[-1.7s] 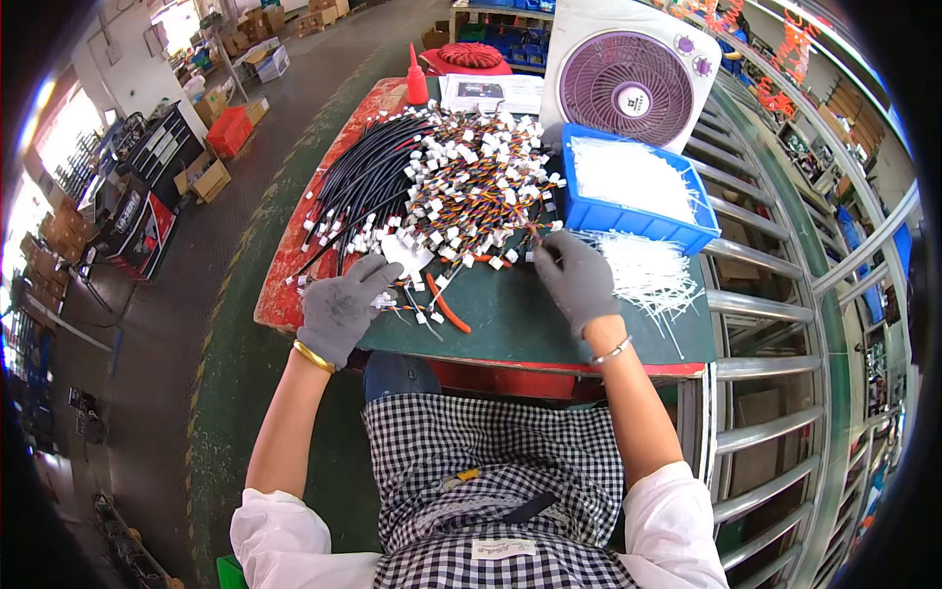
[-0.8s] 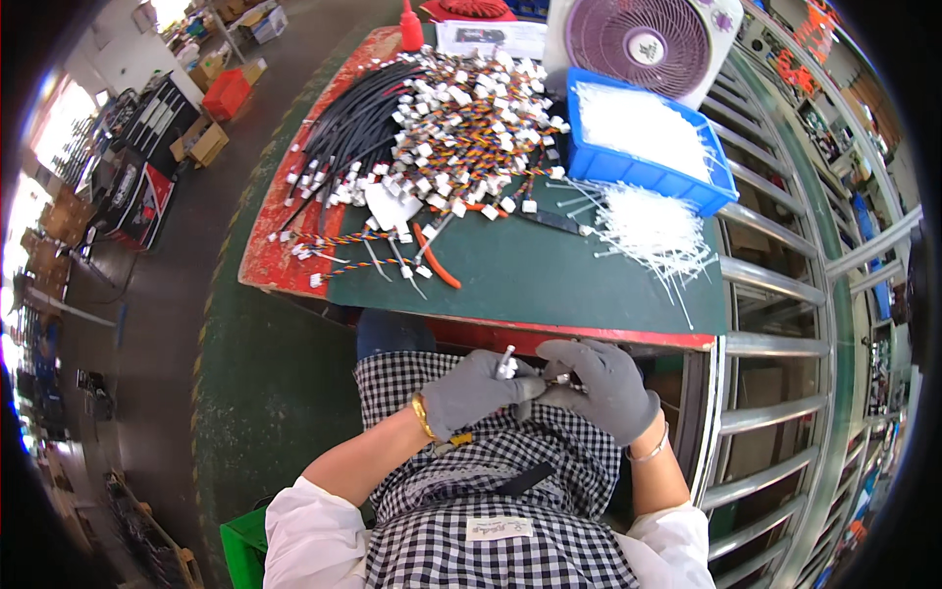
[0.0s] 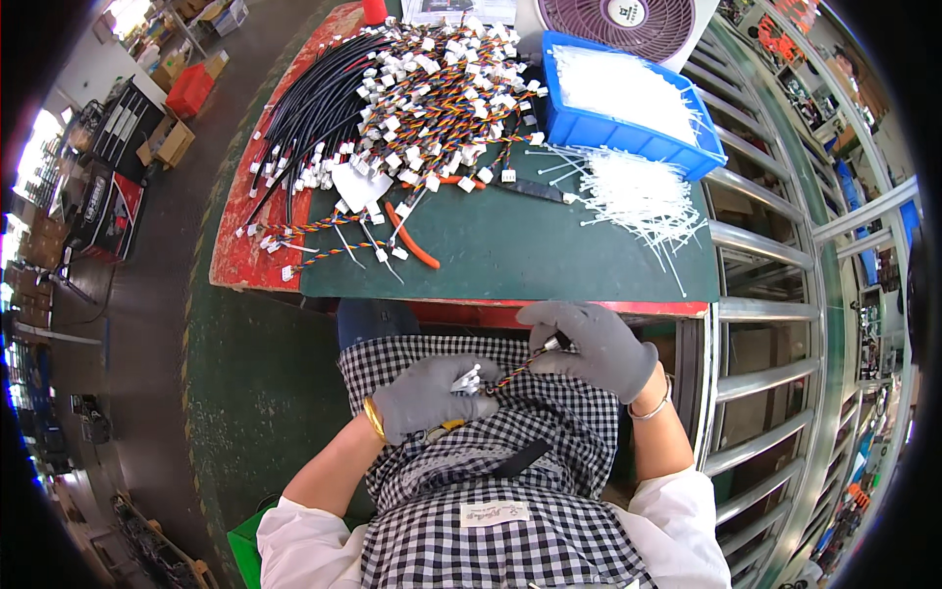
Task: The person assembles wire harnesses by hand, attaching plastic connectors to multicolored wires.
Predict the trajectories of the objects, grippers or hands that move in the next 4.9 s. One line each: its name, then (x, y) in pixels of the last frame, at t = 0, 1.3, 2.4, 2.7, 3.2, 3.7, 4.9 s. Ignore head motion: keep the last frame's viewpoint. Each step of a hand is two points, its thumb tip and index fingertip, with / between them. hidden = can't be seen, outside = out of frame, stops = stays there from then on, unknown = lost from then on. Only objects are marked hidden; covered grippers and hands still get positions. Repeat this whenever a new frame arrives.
twisted multicolored wire with white connectors: (517, 370) (494, 361) (492, 343) (495, 346) (476, 388) (492, 333) (450, 345)
single white zip tie: hidden (557, 314) (544, 324) (533, 329) (550, 323) (533, 322) (514, 368)
small bunch of white zip ties: (468, 381) (460, 346) (462, 353) (468, 357) (451, 345) (462, 347) (467, 380)
left hand: (490, 399)/(491, 384) (498, 345)/(505, 340) (494, 353)/(487, 347) (496, 358)/(486, 347) (489, 346)/(500, 349) (494, 347)/(503, 344) (477, 360)/(481, 342)
right hand: (538, 371)/(529, 320) (594, 309)/(592, 302) (566, 318)/(575, 288) (549, 328)/(554, 300) (566, 312)/(572, 280) (545, 314)/(553, 283) (513, 348)/(515, 374)

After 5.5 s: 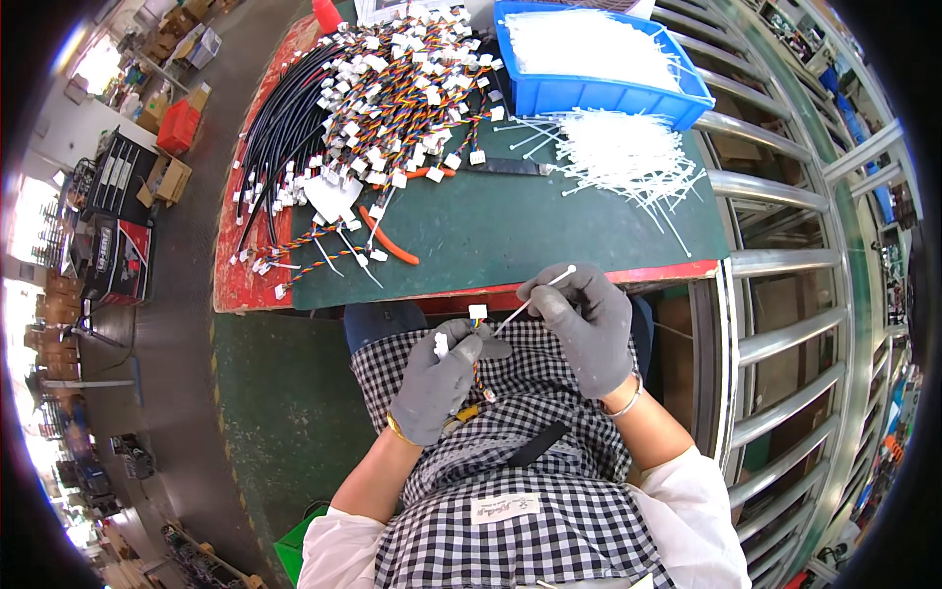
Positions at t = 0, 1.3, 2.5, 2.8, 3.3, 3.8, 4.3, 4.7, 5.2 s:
twisted multicolored wire with white connectors: (478, 365) (484, 340) (484, 345) (486, 348) (488, 350) stops
single white zip tie: (531, 299) (525, 303) (524, 318) (531, 310) (533, 304) (529, 307) (517, 294) (506, 302) (499, 305)
right hand: (542, 297)/(541, 289) (508, 318)/(510, 310) (506, 327)/(508, 315) (514, 317)/(514, 308) (515, 313)/(519, 302) (513, 316)/(519, 306) (507, 312)/(512, 303) (499, 320)/(502, 312) (493, 327)/(493, 320)

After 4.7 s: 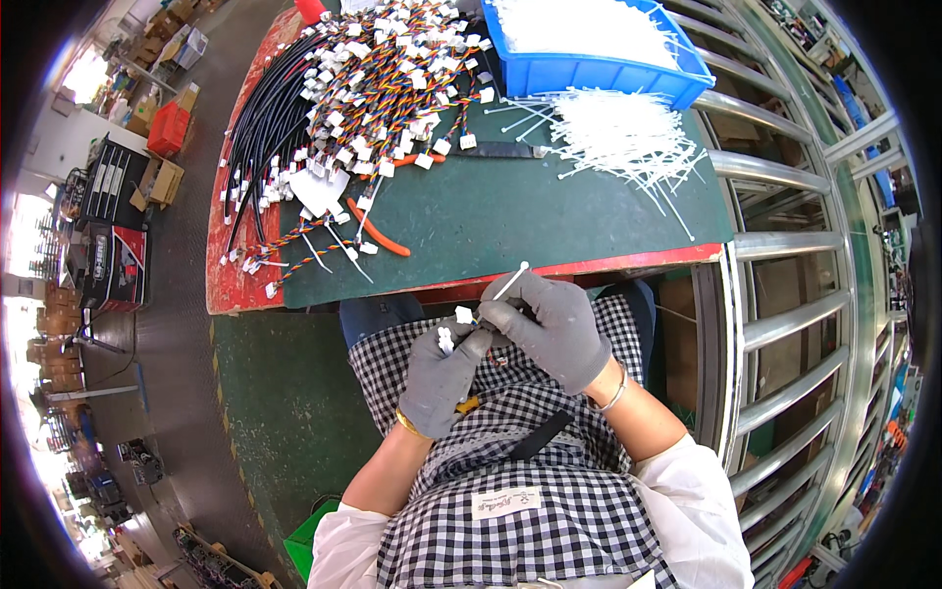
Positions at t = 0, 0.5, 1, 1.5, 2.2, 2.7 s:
twisted multicolored wire with white connectors: (490, 352) (488, 349) (496, 342) (472, 367) stops
single white zip tie: (502, 292) (495, 296) (482, 264) (480, 276) (488, 321) (490, 330)
small bunch of white zip ties: (445, 340) (443, 332) (437, 311) (449, 330) (443, 348) (444, 351)
left hand: (488, 332)/(490, 338) (484, 320)/(489, 310) (468, 298)/(485, 315) (461, 301)/(486, 322) (477, 334)/(475, 306) (478, 346)/(480, 327)

